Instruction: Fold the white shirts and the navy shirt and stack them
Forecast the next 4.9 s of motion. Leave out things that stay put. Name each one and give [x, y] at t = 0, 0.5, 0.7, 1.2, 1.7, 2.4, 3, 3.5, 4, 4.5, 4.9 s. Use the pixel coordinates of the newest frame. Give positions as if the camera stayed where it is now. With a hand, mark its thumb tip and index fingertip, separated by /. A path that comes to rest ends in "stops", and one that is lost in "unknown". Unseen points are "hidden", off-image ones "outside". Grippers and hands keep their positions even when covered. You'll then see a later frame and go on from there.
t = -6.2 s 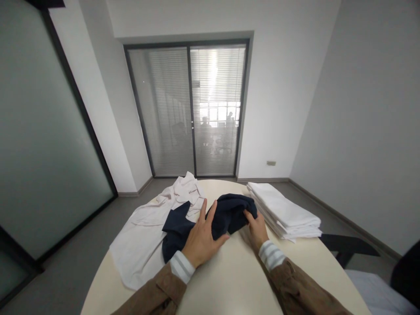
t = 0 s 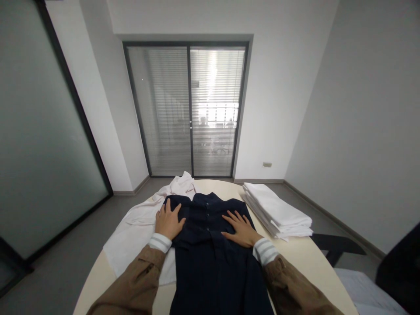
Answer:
navy shirt: [213, 250] [213, 251] [214, 252] [214, 258] [211, 257] [214, 261] [214, 263] [211, 258] [211, 254] [210, 252] [205, 246]
left hand: [183, 218]/[180, 205] [168, 204]/[166, 197] [174, 209]/[166, 197] [186, 247]/[176, 224] [168, 228]/[175, 211] [163, 237]/[168, 223] [167, 277]/[148, 285] [170, 231]/[172, 215] [173, 215]/[172, 217] [171, 202]/[169, 198] [174, 200]/[173, 193]
right hand: [222, 235]/[223, 217] [228, 233]/[228, 215] [233, 241]/[229, 218] [233, 263]/[236, 230] [231, 243]/[231, 219] unknown

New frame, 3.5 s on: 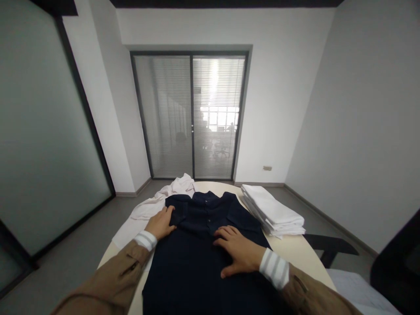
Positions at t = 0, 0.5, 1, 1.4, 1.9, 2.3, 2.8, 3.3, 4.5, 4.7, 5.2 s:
navy shirt: [210, 250] [210, 248] [209, 245] [205, 241] [203, 234] [203, 228] [203, 227] [203, 231] [198, 233] [197, 232] [199, 229]
left hand: [173, 227]/[175, 212] [176, 212]/[175, 214] [173, 201]/[172, 197] [177, 198]/[175, 192] [186, 200]/[181, 201] [183, 191]/[182, 193] [182, 198]/[180, 187] unknown

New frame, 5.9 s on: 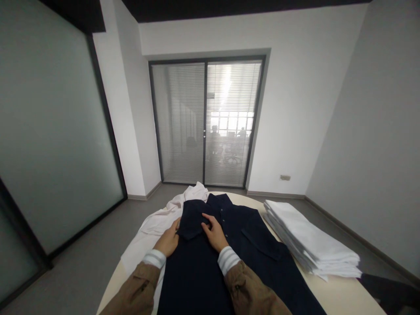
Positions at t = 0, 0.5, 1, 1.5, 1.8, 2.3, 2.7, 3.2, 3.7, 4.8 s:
navy shirt: [218, 254] [216, 253] [217, 251] [224, 259] [229, 265] [241, 266] [244, 265] [243, 274] [245, 282] [249, 290]
left hand: [178, 238]/[184, 217] [184, 230]/[188, 231] [184, 231]/[186, 228] [183, 231]/[185, 221] [188, 229]/[191, 216] [211, 233]/[216, 224] [220, 263]/[216, 241] [220, 295]/[214, 291] [218, 274]/[220, 275] [216, 278]/[212, 259]
right hand: [203, 223]/[202, 213] [201, 219]/[201, 215] [193, 205]/[192, 204] [187, 255]/[188, 235] [192, 263]/[197, 235] unknown

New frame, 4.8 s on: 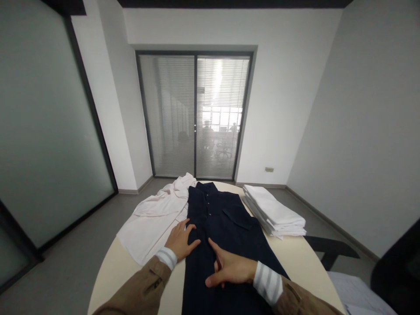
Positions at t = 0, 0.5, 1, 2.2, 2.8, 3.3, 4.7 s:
navy shirt: [222, 245] [223, 246] [224, 245] [216, 237] stops
left hand: [198, 241]/[195, 229] [198, 240]/[195, 229] [205, 262]/[212, 238] [213, 239]/[212, 220] [212, 238]/[210, 221] [211, 239]/[213, 228] [242, 302]/[250, 284]
right hand: [208, 286]/[208, 240] outside [237, 218]/[236, 214] [224, 212]/[220, 205] [211, 221]/[213, 206] [214, 223]/[208, 218] [223, 235]/[216, 231]

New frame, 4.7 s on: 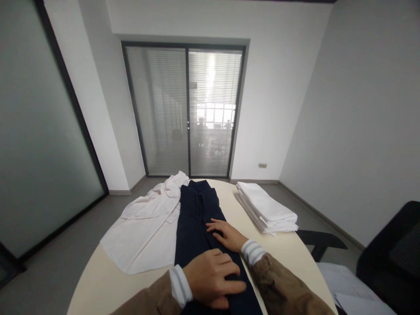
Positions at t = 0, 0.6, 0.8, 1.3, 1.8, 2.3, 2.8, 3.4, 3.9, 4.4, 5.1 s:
navy shirt: [205, 240] [204, 241] [204, 241] [206, 239] [205, 234] [206, 229] [205, 229] [208, 259] [214, 250] [214, 251] [212, 258]
left hand: [232, 307]/[241, 287] [193, 225]/[193, 216] [189, 227]/[189, 219] [190, 204]/[190, 200] [191, 195]/[192, 193] [192, 189]/[195, 187] [192, 186]/[190, 184] [187, 264]/[191, 251] [200, 243]/[206, 225] [197, 236]/[199, 228] [192, 235]/[191, 229]
right hand: [215, 235]/[207, 232] [208, 252]/[202, 228] [207, 259]/[203, 231] [221, 209]/[222, 204] [219, 205]/[217, 201] [218, 197]/[218, 195] [224, 194]/[230, 183] [238, 268]/[221, 253] [226, 239]/[220, 228] [229, 234]/[227, 227] [236, 231]/[227, 221]

